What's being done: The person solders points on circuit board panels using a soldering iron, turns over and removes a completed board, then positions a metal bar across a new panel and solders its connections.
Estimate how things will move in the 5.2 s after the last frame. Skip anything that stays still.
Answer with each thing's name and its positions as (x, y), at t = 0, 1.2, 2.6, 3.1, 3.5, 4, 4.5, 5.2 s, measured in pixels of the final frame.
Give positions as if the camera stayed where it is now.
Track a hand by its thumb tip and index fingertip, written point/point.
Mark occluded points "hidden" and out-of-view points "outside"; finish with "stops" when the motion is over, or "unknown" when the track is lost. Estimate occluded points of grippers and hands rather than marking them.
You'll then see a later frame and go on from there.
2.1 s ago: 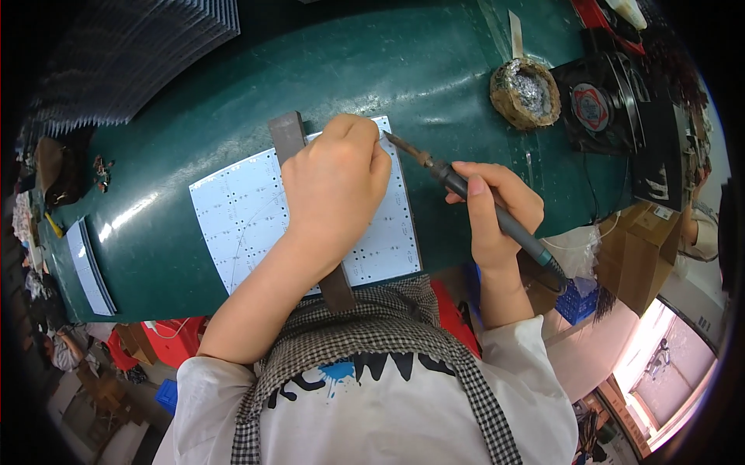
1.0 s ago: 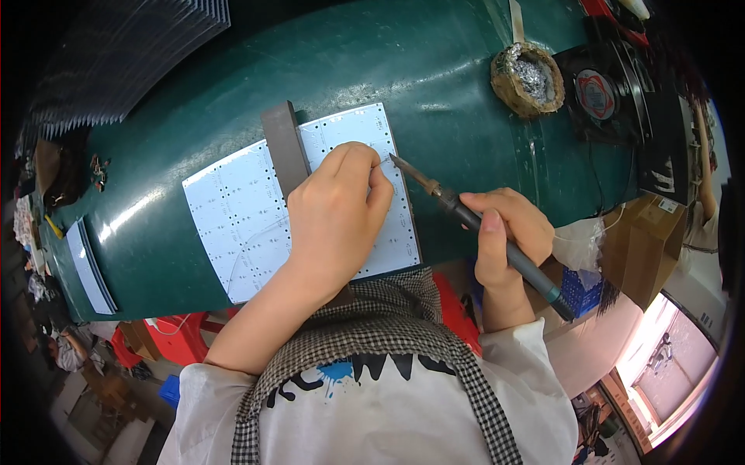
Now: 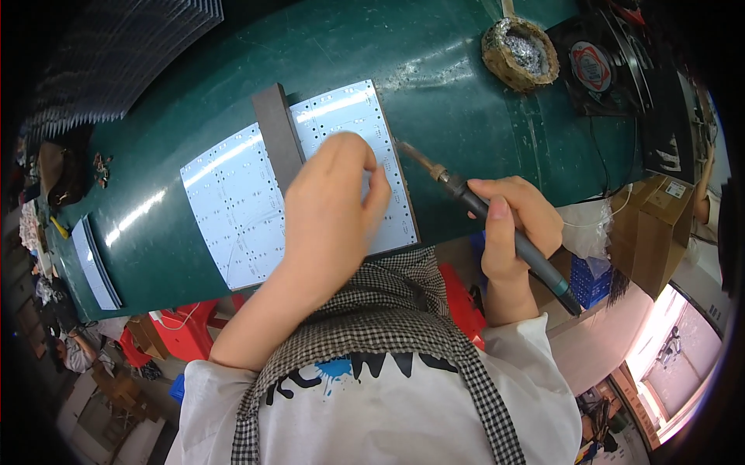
soldering iron: (484, 210) (483, 242) (488, 285) (487, 290) (486, 293) (551, 169) (417, 170) (406, 172)
thin solder wire: (263, 221) (250, 255) (290, 276) (292, 273) (292, 270) (254, 243) (220, 215) (223, 205)
left hand: (372, 173)/(366, 163) (376, 187)/(373, 180) (390, 236)/(387, 229) (385, 230)/(387, 224) (394, 233)/(393, 228) (302, 233)/(292, 232) (291, 135)/(290, 128) (300, 131)/(292, 138)
right hand: (485, 197)/(477, 185) (483, 230)/(476, 216) (494, 276)/(488, 258) unknown

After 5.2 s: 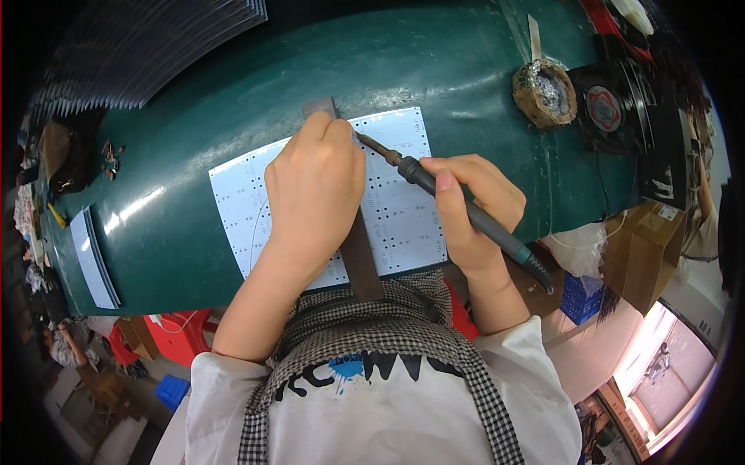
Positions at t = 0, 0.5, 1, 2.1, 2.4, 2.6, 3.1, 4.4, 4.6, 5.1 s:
soldering iron: (452, 198) (460, 220) (451, 211) (454, 231) (454, 232) (454, 232) (454, 232) (457, 261) (457, 265) (466, 286)
thin solder wire: (261, 212) (261, 235) (350, 155) (356, 167) (356, 167) (356, 165) (357, 164) (366, 197) (362, 199) (358, 231)
left hand: (346, 146)/(338, 152) (342, 169)/(340, 162) (339, 166)/(337, 161) (345, 182)/(344, 175) (347, 181)/(345, 177) (342, 178)/(343, 173) (343, 179)/(344, 171) (355, 212)/(355, 204) (349, 209)/(352, 201) (356, 236)/(356, 228)
right hand: (436, 174)/(431, 162) (456, 199)/(450, 189) (436, 188)/(435, 175) (442, 209)/(438, 199) stops

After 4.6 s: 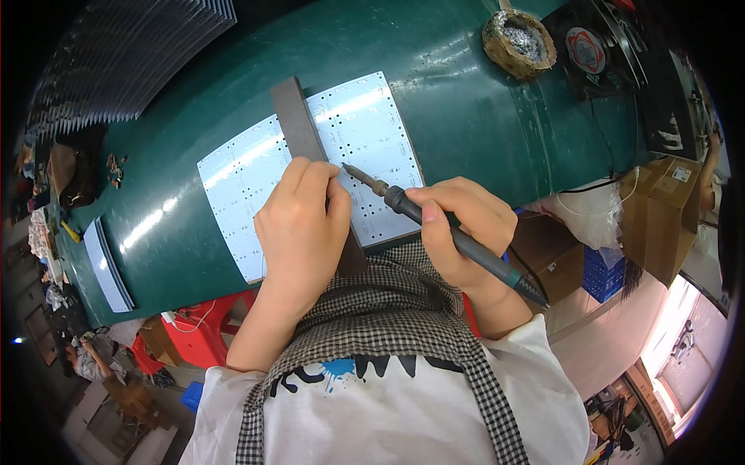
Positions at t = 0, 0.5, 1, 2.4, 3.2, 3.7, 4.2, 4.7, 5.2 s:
soldering iron: (440, 227) (454, 250) (449, 258) (449, 266) (453, 281) (461, 289) (455, 288) (453, 294) (461, 288)
thin solder wire: (340, 172) (338, 204) (353, 201) hidden hidden (367, 236) hidden hidden hidden
left hand: (328, 183)/(329, 175) (337, 209)/(335, 201) (344, 210)/(342, 205) (347, 234)/(345, 227) (353, 236)/(349, 226) (355, 245)/(353, 234) (352, 247)/(350, 239) stops
right hand: (425, 204)/(419, 193) (443, 234)/(436, 222) (436, 242)/(430, 229) (437, 249)/(435, 235) (442, 271)/(439, 256) (455, 278)/(451, 265) (456, 280)/(453, 266) (456, 295)/(454, 274) (477, 293)/(467, 269)

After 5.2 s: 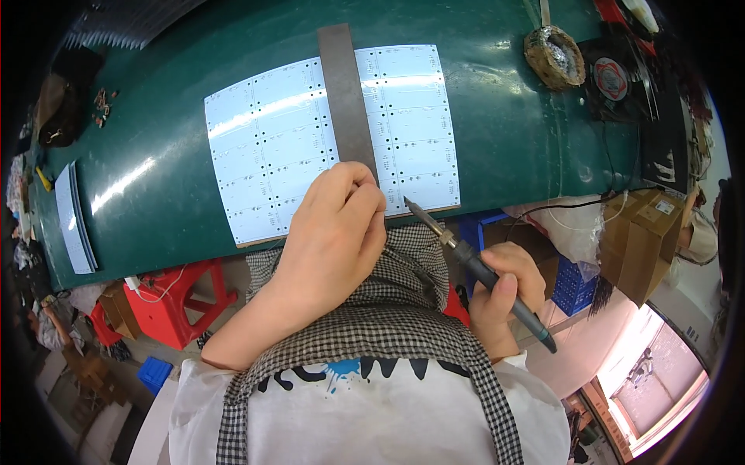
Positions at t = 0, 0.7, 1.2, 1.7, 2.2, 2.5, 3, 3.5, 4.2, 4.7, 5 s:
soldering iron: (482, 272) (471, 252) (535, 208) (552, 204) (479, 244) (478, 242) (482, 249) (470, 271) (476, 277) (469, 273) (465, 275)
thin solder wire: hidden hidden hidden (364, 189) (372, 181) (385, 172) (367, 192) (379, 200) (355, 209) (389, 198) (354, 201)
left hand: (371, 219)/(374, 209) (373, 220)/(375, 210) (378, 219)/(380, 206) (370, 193)/(367, 185) (368, 186)/(368, 179) (373, 181)/(371, 176) (365, 196)/(365, 190) (367, 212)/(370, 203) (344, 220)/(342, 212) (376, 214)/(379, 203) (375, 210)/(379, 204)
right hand: (501, 278)/(486, 255) (468, 250)/(472, 229) (539, 220)/(541, 195) (546, 213)/(554, 186) (486, 243)/(481, 223) (483, 240)/(477, 222) (484, 252)/(482, 231) (471, 269)/(471, 251) (476, 280)/(476, 260) (474, 278)/(475, 259) (466, 277)/(467, 257)

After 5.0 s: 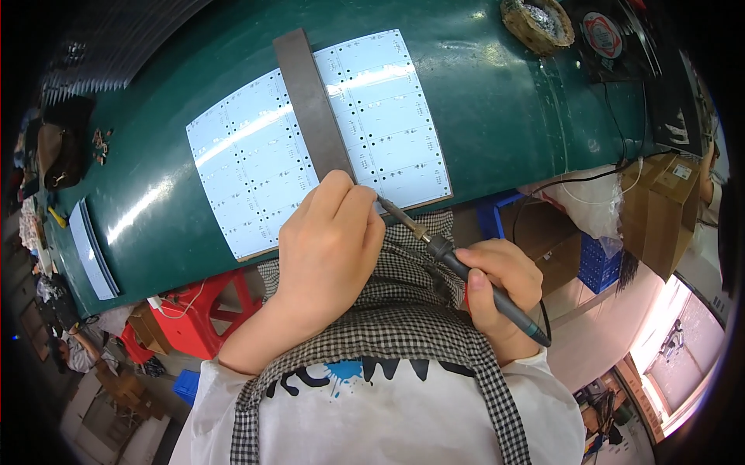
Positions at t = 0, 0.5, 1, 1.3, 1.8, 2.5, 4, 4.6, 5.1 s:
soldering iron: (463, 270) (492, 261) (469, 276) (580, 195) (528, 222) (469, 269) (534, 134) (378, 123) (376, 128)
thin solder wire: (339, 205) (283, 218) (295, 221) (314, 223) (349, 226) (376, 202) hidden (273, 93) (275, 94)
left hand: (364, 211)/(364, 205) (275, 228)/(269, 224) (283, 231)/(279, 226) (277, 230)/(274, 226) (331, 235)/(329, 229) (363, 221)/(365, 209) (108, 208)/(105, 197) (266, 108)/(259, 109) (267, 107)/(260, 108)
right hand: (465, 272)/(464, 251) (501, 267)/(500, 246) (476, 272)/(474, 252) (581, 203)/(588, 177) (540, 230)/(539, 205) (475, 271)/(469, 250) (532, 142)/(545, 116) (373, 118)/(366, 101) (365, 118)/(361, 100)

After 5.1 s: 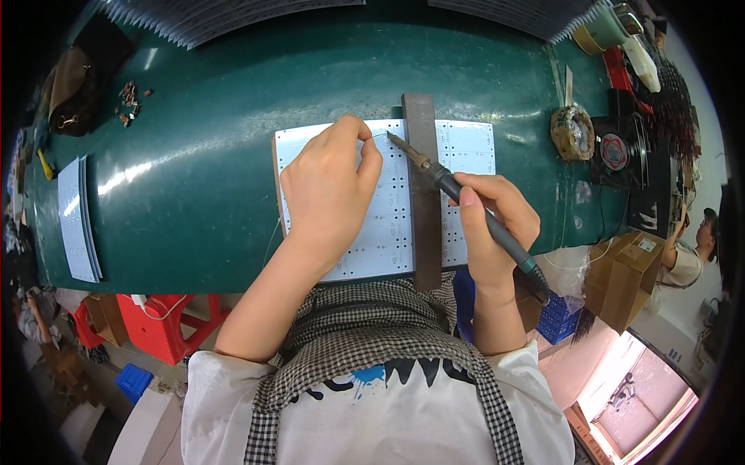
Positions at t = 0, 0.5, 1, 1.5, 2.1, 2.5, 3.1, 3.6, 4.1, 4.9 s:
soldering iron: (468, 202) (465, 209) (469, 238) (463, 240) (465, 267) (464, 275) (464, 292) (465, 309) (458, 320) (559, 256)
thin solder wire: (377, 136) (381, 141) (382, 168) (382, 169) (383, 195) (388, 199) (386, 224) (390, 245) (386, 253) hidden
left hand: (365, 144)/(360, 143) (370, 147)/(366, 142) (369, 179)/(366, 174) (373, 176)/(370, 171) (374, 205)/(368, 198) (377, 208)/(374, 202) (377, 234)/(376, 227) (376, 260)/(374, 254) (374, 263)/(374, 256) (360, 263)/(362, 259)
right hand: (461, 192)/(462, 177) (460, 201)/(459, 184) (468, 232)/(469, 215) (457, 234)/(459, 215) (462, 260)/(464, 244) (459, 267)/(460, 252) (461, 288)/(462, 273) (462, 303)/(465, 289) (455, 317)/(457, 302) (563, 255)/(567, 241)

